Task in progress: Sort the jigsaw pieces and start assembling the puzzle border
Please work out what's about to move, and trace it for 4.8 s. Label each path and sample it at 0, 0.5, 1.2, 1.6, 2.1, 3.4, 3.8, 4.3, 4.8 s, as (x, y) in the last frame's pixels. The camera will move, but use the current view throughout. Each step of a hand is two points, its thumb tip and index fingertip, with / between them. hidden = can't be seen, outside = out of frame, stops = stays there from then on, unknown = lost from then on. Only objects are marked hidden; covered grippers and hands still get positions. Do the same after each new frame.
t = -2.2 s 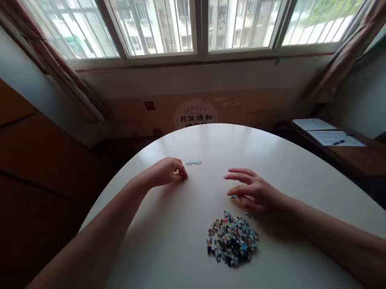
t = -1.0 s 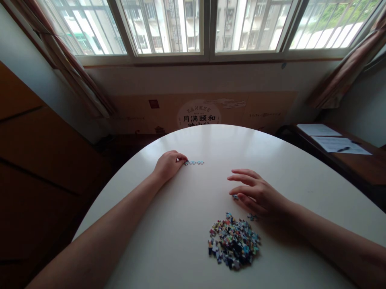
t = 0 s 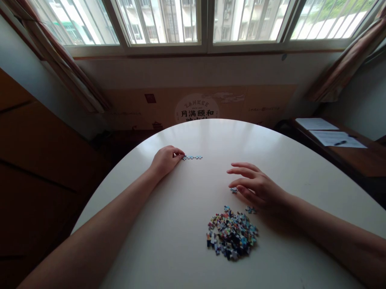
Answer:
blue and black jigsaw piece: (227, 209) (227, 209) (229, 198) stops
left hand: (182, 155)/(184, 156) (179, 150)/(181, 148) (181, 149)/(182, 150) (208, 223)/(200, 225) (204, 237)/(203, 241) (173, 160)/(168, 161) (175, 156)/(176, 154) (184, 158)/(184, 155) (182, 158)/(183, 157)
right hand: (239, 188)/(231, 189) (238, 206)/(229, 208) (237, 196)/(229, 197) (244, 186)/(234, 190) stops

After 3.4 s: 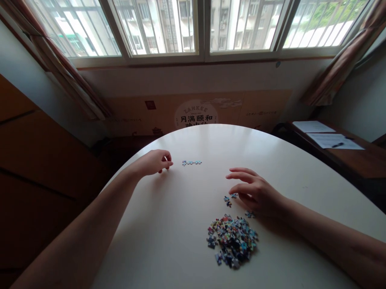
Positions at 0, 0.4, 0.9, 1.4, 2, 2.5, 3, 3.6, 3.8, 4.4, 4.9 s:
left hand: (173, 166)/(168, 167) (175, 162)/(176, 160) (184, 163)/(184, 161) (182, 163)/(183, 162) (188, 163)/(190, 160) (189, 163)/(190, 162) (189, 163)/(189, 161) (180, 163)/(183, 163) (180, 163)/(183, 163) (180, 162)/(182, 160) (172, 165)/(174, 163)

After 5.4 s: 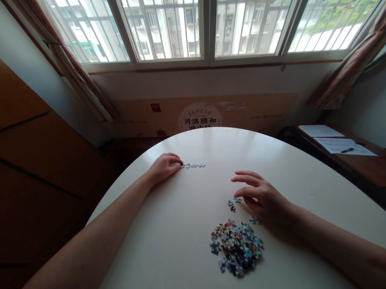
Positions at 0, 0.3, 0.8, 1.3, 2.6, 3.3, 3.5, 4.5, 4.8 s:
blue and black jigsaw piece: (232, 206) (232, 206) (232, 206) (232, 206) (232, 206) (232, 206) (232, 206) (236, 205) (242, 204)
left hand: (181, 166)/(183, 166) (181, 166)/(183, 165) (183, 166)/(184, 165) (180, 157)/(179, 158) (219, 227)/(214, 228) (213, 213)/(210, 211) (214, 213)/(210, 210) (213, 210)/(208, 207) (212, 214)/(208, 208)
right hand: (246, 195)/(237, 200) (246, 195)/(237, 200) (247, 194)/(238, 199) (248, 207)/(236, 213) (248, 195)/(240, 203) (247, 196)/(240, 203) (248, 191)/(240, 199) (245, 202)/(238, 206) (251, 200)/(241, 203)

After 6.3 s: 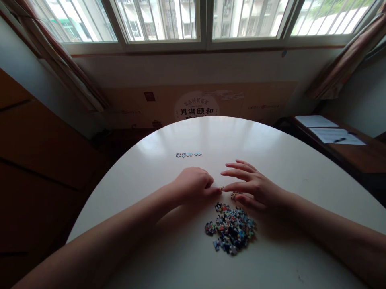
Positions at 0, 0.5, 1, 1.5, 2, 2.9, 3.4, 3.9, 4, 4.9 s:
brown speckled jigsaw piece: (210, 203) (212, 202) (213, 200) (209, 194) (210, 187) (169, 155) (171, 155) stops
orange patterned jigsaw piece: (221, 189) (219, 190) (229, 191) (229, 190) (229, 190) (229, 190) (229, 190) (229, 190) (229, 190) hidden
left hand: (218, 190)/(202, 193) (219, 200)/(202, 196) (213, 199)/(204, 195) (209, 193)/(209, 192) (206, 191)/(209, 188) (167, 156)/(169, 156) (168, 155)/(170, 155) (169, 155)/(170, 154) (169, 155)/(170, 152) (205, 235)/(211, 227)
right hand: (235, 198)/(224, 193) (232, 196)/(221, 190) (238, 187)/(230, 189) (243, 174)/(234, 182) (246, 165)/(237, 176) (242, 166)/(240, 175) (242, 167)/(240, 176) (242, 167)/(240, 176) (242, 167)/(238, 175) (239, 187)/(230, 190)

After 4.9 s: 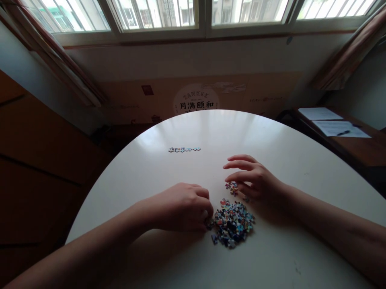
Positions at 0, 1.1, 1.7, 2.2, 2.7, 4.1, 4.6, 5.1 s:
lilac patterned jigsaw piece: (209, 222) (209, 187) stops
dark navy jigsaw piece: hidden (210, 224) (208, 222) (162, 168) (164, 167) (168, 157) stops
left hand: (204, 229)/(209, 221) (205, 228)/(210, 221) (202, 224)/(206, 225) (156, 162)/(160, 161) (162, 169)/(161, 169) (166, 157)/(168, 157) (167, 151)/(164, 153) (204, 198)/(188, 204)
right hand: (238, 182)/(228, 185) (240, 176)/(231, 181) (240, 175)/(231, 181) (240, 175)/(231, 180) (240, 175)/(231, 180) (240, 175)/(232, 181) (239, 182)/(226, 184) (226, 199)/(211, 188)

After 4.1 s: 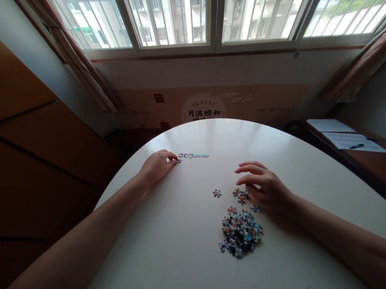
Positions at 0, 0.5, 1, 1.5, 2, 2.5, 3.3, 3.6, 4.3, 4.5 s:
lilac patterned jigsaw piece: (217, 193) (217, 193) (216, 193) (233, 189) hidden hidden hidden hidden hidden hidden
red and pink jigsaw piece: (232, 210) (232, 210) (232, 210) (232, 209) (231, 192) (232, 189) stops
turquoise jigsaw piece: hidden hidden hidden hidden (235, 211) (236, 211) (232, 201) (208, 182) (187, 163) (187, 162)
left hand: (176, 161)/(178, 161) (178, 155)/(175, 157) (213, 203)/(197, 208) (214, 207)/(231, 210) (210, 195)/(226, 189) (214, 208)/(232, 211) (213, 201)/(228, 201) (201, 186)/(202, 189) (184, 169)/(183, 173) (184, 168)/(185, 169)
right hand: (248, 182)/(240, 188) (248, 190)/(235, 191) (234, 205)/(220, 194) (249, 186)/(234, 185) (245, 196)/(231, 192) (248, 193)/(234, 191) (249, 189)/(236, 191) (251, 186)/(238, 189) (246, 186)/(238, 189) (244, 186)/(240, 190)

